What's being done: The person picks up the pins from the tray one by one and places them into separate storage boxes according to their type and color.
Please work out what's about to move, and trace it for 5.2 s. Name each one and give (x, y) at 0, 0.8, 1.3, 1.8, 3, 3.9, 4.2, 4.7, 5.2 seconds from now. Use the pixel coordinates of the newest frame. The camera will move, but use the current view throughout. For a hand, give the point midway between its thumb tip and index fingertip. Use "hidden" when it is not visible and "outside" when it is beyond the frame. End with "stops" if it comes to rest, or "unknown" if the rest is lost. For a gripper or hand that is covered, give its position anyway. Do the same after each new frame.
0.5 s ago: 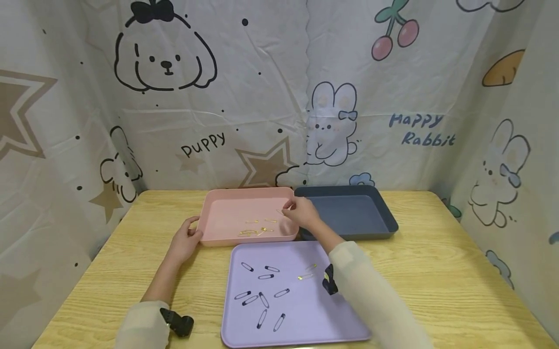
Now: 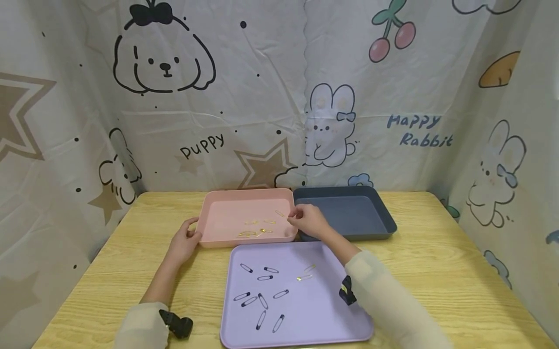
gold safety pin: (304, 278) (304, 278) (304, 278) (304, 277) (303, 265) (281, 224) (279, 223) (277, 222) (275, 224)
right hand: (289, 218) (304, 244) (314, 261) (312, 270) (310, 262) (290, 226) (286, 223) stops

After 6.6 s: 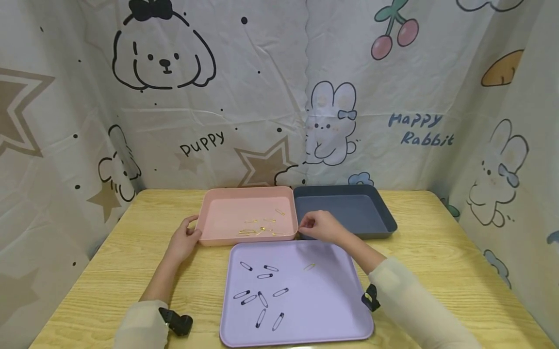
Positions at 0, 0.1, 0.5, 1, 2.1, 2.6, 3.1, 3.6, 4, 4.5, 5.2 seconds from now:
gold safety pin: (309, 267) (309, 267) (309, 267) (309, 267) (297, 234) (286, 217) (273, 208) (268, 208) (267, 210) (266, 213) (269, 216)
right hand: (300, 229) (302, 231) (309, 246) (312, 261) (302, 232) (290, 216) (278, 209) (272, 209) (271, 210) (269, 209) (280, 201)

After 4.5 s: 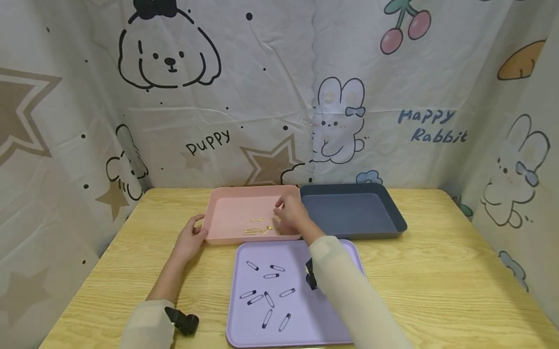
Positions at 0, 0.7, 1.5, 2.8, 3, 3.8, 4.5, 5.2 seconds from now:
left hand: (208, 220) (207, 220) (208, 219) (207, 216) (211, 215) (253, 269) (250, 288) (250, 284)
right hand: (275, 208) (286, 200) (316, 197) (391, 207) (390, 210) stops

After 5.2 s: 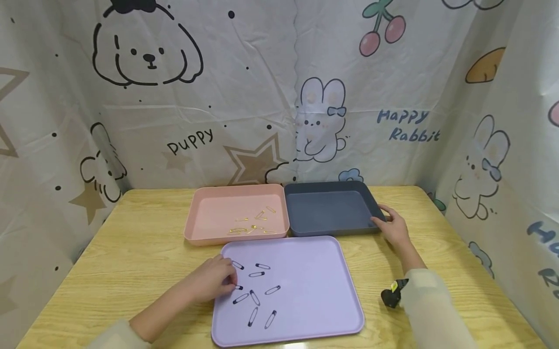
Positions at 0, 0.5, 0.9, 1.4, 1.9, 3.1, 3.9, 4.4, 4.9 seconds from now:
black safety pin: (235, 288) (236, 285) (239, 267) (252, 245) (269, 226) (298, 203) (302, 205) (301, 213) (301, 216)
left hand: (235, 284) (234, 281) (238, 267) (250, 245) (266, 226) (296, 205) (300, 206) (301, 204) (296, 203)

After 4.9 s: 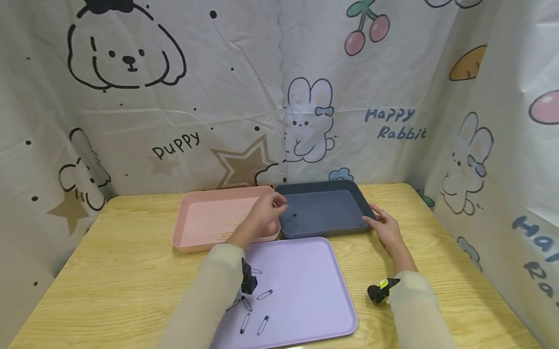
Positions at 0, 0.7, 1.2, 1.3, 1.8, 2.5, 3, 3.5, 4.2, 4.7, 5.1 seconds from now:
black safety pin: (228, 270) (228, 270) (228, 270) (228, 270) (228, 270) (228, 270) (231, 269) (244, 251) (270, 225) (287, 214) (292, 209)
left hand: (286, 205) (268, 226) (244, 251) (238, 255) (228, 266) (226, 267) (228, 266) (240, 249) (265, 226) (282, 216) (289, 211)

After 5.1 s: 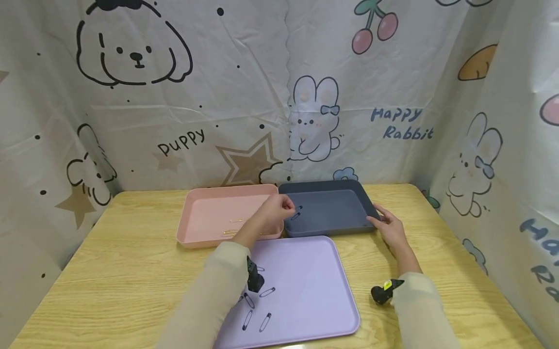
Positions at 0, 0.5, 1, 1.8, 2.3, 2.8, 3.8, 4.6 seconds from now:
black safety pin: (296, 207) (302, 210) (303, 212) (307, 228) stops
left hand: (293, 210) (298, 213) (299, 214) (294, 211) (285, 218) (272, 231) (253, 263) (251, 264)

